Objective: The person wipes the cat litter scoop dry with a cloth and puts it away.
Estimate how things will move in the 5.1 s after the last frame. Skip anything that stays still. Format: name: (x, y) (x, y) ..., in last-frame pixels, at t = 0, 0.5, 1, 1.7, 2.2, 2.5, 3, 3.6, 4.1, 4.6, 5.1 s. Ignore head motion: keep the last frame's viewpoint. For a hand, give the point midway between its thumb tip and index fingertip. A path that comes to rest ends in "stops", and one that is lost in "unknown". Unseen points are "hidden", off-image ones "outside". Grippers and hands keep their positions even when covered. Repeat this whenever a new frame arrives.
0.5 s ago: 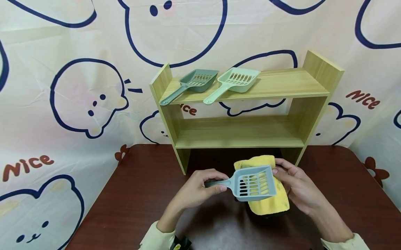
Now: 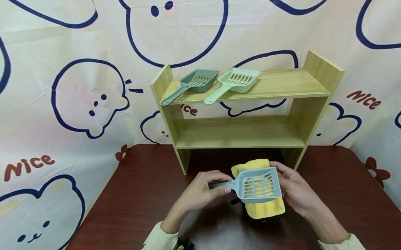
light blue cat litter scoop: (252, 185) (234, 166) (232, 161) (238, 154) (235, 160) (234, 161) (235, 156) (237, 154) (236, 160) (237, 160) (246, 152)
yellow cloth with black trim: (261, 190) (273, 185) (266, 190) (246, 194) (262, 187) (262, 187) (248, 190) (249, 192) (270, 180) (281, 184) (280, 194)
left hand: (229, 187) (213, 173) (212, 170) (220, 167) (216, 171) (216, 171) (217, 169) (219, 168) (216, 170) (215, 174) (221, 165)
right hand: (262, 170) (275, 164) (267, 167) (250, 172) (266, 167) (267, 167) (253, 171) (253, 172) (276, 162) (288, 164) (284, 173)

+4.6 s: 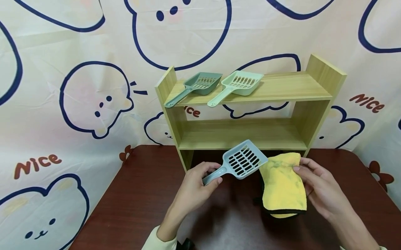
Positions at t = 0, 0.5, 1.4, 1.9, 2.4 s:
light blue cat litter scoop: (239, 162) (248, 153) (274, 122) (283, 94) hidden
yellow cloth with black trim: (283, 185) (281, 196) (278, 200) (279, 200) hidden
left hand: (217, 175) (223, 166) (246, 135) (257, 107) unknown
right hand: (290, 166) (286, 175) (283, 179) (284, 179) unknown

